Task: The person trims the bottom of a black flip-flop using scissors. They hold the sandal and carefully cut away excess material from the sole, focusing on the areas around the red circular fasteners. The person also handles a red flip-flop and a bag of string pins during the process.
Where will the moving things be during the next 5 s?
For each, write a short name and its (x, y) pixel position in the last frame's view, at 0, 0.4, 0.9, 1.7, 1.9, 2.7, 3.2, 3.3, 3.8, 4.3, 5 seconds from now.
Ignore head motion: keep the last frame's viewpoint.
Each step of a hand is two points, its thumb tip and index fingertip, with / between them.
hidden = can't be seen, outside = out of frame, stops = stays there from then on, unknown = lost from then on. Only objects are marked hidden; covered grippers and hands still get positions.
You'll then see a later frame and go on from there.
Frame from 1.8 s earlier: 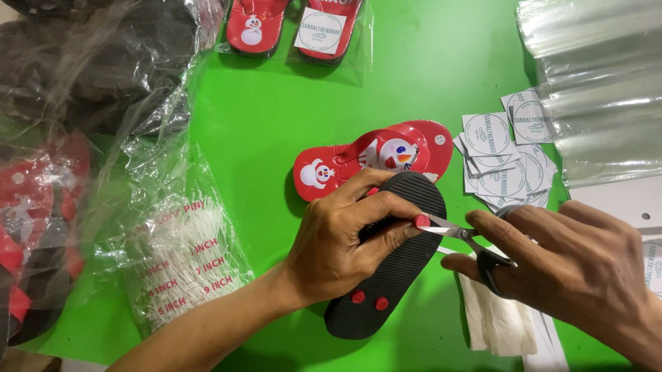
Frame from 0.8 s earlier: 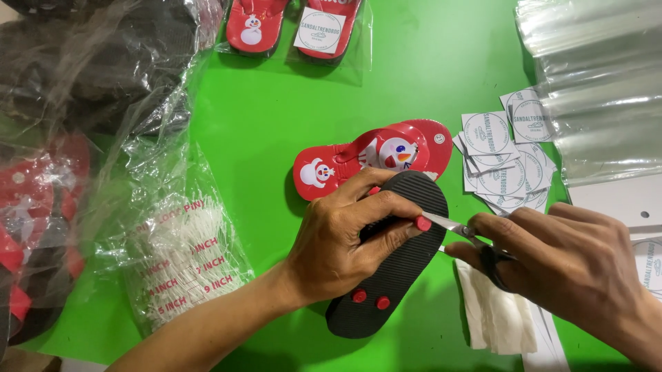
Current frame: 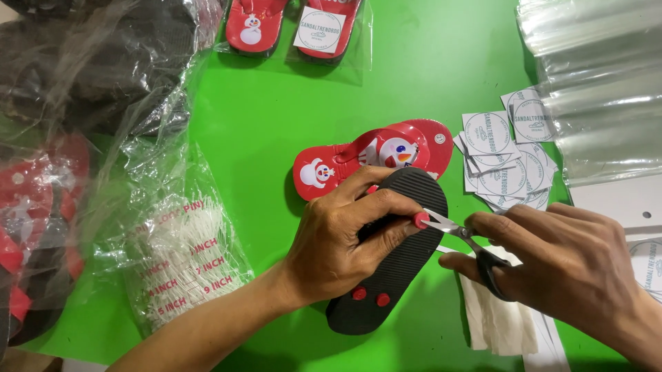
black-soled flip-flop with red plugs: (389, 255) (394, 270) (395, 274) (401, 275) (402, 272) (391, 254) (393, 250) (395, 251) (397, 257) (401, 273) (406, 265)
black-handled scissors: (471, 240) (486, 230) (504, 228) (513, 242) (512, 235) (513, 239) (496, 290) (484, 294) (449, 310) (527, 208) (543, 201)
left hand: (418, 221)/(420, 209) (407, 211)/(415, 204) (392, 195)/(413, 175) (413, 213)/(435, 203) (415, 215)/(439, 186) (402, 241)/(419, 172) (413, 244)/(421, 180) (411, 239)/(419, 179) (407, 233)/(420, 182) (419, 243)/(429, 189) (423, 262)/(424, 217)
right hand: (441, 263)/(475, 233) (460, 260)/(475, 217) (467, 259)/(466, 205) (476, 279)/(474, 223) (475, 271)/(471, 217) (467, 267)/(471, 229) (458, 313)/(442, 259) (452, 321)/(434, 255) (428, 323)/(413, 267) (479, 239)/(470, 193) (492, 233)/(490, 197)

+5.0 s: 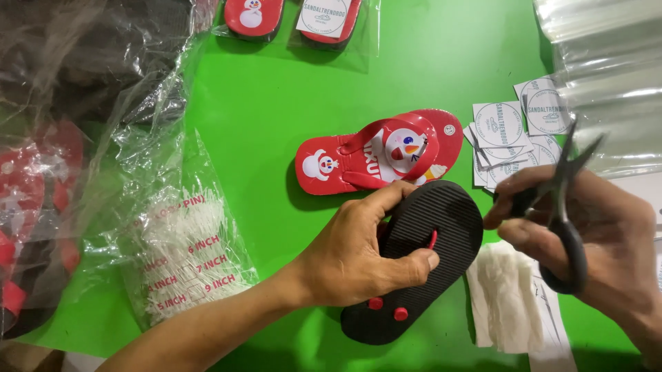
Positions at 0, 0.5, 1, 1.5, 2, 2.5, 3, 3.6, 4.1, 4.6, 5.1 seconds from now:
black-soled flip-flop with red plugs: (414, 262) (406, 246) (413, 247) (409, 270) (415, 283) (408, 264) (410, 270) (413, 265) (413, 263) (412, 263) (382, 275)
black-handled scissors: (559, 196) (483, 272) (489, 274) (509, 295) (517, 294) (494, 279) (500, 290) (481, 271) (480, 268) (483, 269) (504, 291)
left hand: (432, 260)/(433, 212) (426, 248)/(421, 194) (429, 254)/(435, 188) (428, 264)/(446, 220) (431, 275)/(456, 232) (428, 258)/(438, 200) (427, 260)/(442, 200) (422, 259)/(456, 198) (420, 263)/(458, 202) (420, 264)/(461, 204) (410, 275)/(416, 231)
right hand: (503, 230)/(502, 192) (516, 305)/(453, 313) (508, 312)/(464, 317) (502, 360)/(482, 299) (559, 351)/(499, 334) (526, 319)/(471, 321) (475, 351)/(483, 283) (449, 303)/(483, 257) (452, 292)/(479, 251) (456, 307)/(476, 250) (523, 331)/(489, 324)

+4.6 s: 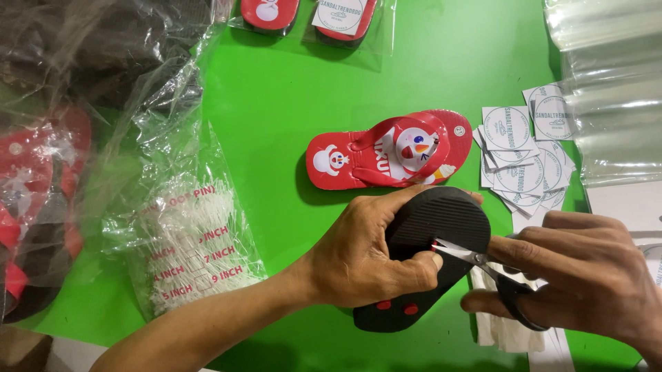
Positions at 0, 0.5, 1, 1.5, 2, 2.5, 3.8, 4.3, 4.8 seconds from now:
black-soled flip-flop with red plugs: (422, 258) (391, 270) (370, 286) (363, 300) (357, 300) (360, 297) (364, 305) (397, 266) (423, 278)
black-handled scissors: (488, 268) (510, 289) (503, 300) (501, 308) (498, 313) (498, 310) (499, 311) (500, 265) (479, 272)
left hand: (430, 259)/(472, 203) (420, 270)/(427, 228) (403, 290)/(395, 258) (399, 306)/(398, 280) (396, 307)/(390, 276) (401, 302)/(393, 273) (399, 326)/(404, 290) (427, 265)/(453, 176) (437, 218)/(411, 192)
right hand: (461, 305)/(483, 249) (531, 327)/(493, 322) (499, 352)/(496, 326) (491, 366)/(511, 338) (507, 365)/(491, 342) (506, 361)/(497, 340) (493, 369)/(505, 332) (479, 310)/(484, 261) (476, 276)/(477, 257)

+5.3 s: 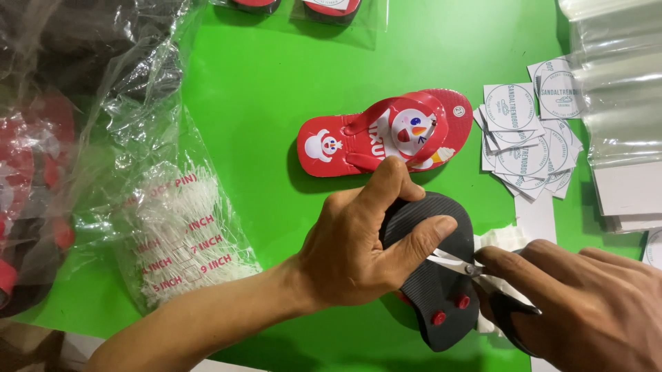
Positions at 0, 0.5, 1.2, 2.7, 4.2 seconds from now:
black-soled flip-flop with red plugs: (430, 269) (429, 254) (440, 239) (439, 236) (446, 232)
black-handled scissors: (482, 277) (473, 284) (470, 278) (475, 280) (478, 290)
left hand: (445, 228)/(409, 197) (435, 221)/(399, 194) (424, 212)/(393, 190) (423, 212)/(387, 185) (411, 186)/(418, 186)
right hand: (484, 290)/(482, 257) (463, 288)/(476, 285) (456, 292)/(466, 279) (446, 322)/(461, 282) (442, 331)/(471, 273)

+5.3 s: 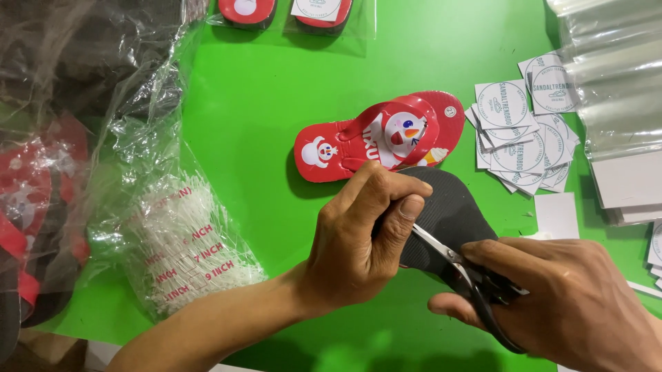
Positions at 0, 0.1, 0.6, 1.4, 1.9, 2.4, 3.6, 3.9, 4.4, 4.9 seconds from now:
black-soled flip-flop with red plugs: (445, 229) (443, 229) (441, 224) (415, 210) (408, 197) (406, 198) (403, 236) (404, 230) (399, 236) (397, 238)
black-handled scissors: (463, 269) (463, 266) (481, 265) (520, 234) (515, 203) (513, 201) (539, 224) (551, 236) (523, 246) (517, 252)
left hand: (412, 204)/(424, 194) (409, 204)/(422, 193) (388, 185)/(402, 179) (343, 146)/(375, 137) (366, 162)/(352, 107) (364, 157)/(353, 112) (385, 250)/(396, 216) (381, 241)/(398, 200) (381, 243)/(386, 210) (379, 234)/(388, 206)
right hand: (438, 312)/(465, 259) (440, 309)/(465, 261) (448, 302)/(483, 258) (474, 247)/(491, 188) (479, 238)/(465, 189) (473, 231)/(462, 198) (504, 267)/(506, 186) (531, 282)/(534, 217) (509, 263)/(517, 219) (507, 273)/(505, 230)

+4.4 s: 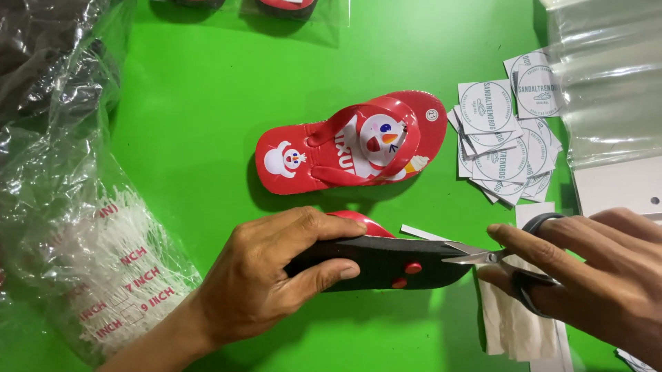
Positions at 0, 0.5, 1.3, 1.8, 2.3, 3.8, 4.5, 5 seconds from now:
black-soled flip-flop with red plugs: (374, 260) (372, 263) (380, 265) (378, 267) (377, 269) (376, 273) stops
black-handled scissors: (503, 260) (496, 267) (498, 271) (499, 271) (495, 272) (488, 268) (485, 271) (486, 277)
right hand: (488, 277)/(497, 232) (485, 288)/(484, 243) (488, 288)/(498, 253) (485, 303)/(494, 253) (480, 290)/(494, 256) (473, 304)/(488, 258) (472, 285)/(490, 257) (469, 302)/(484, 270)

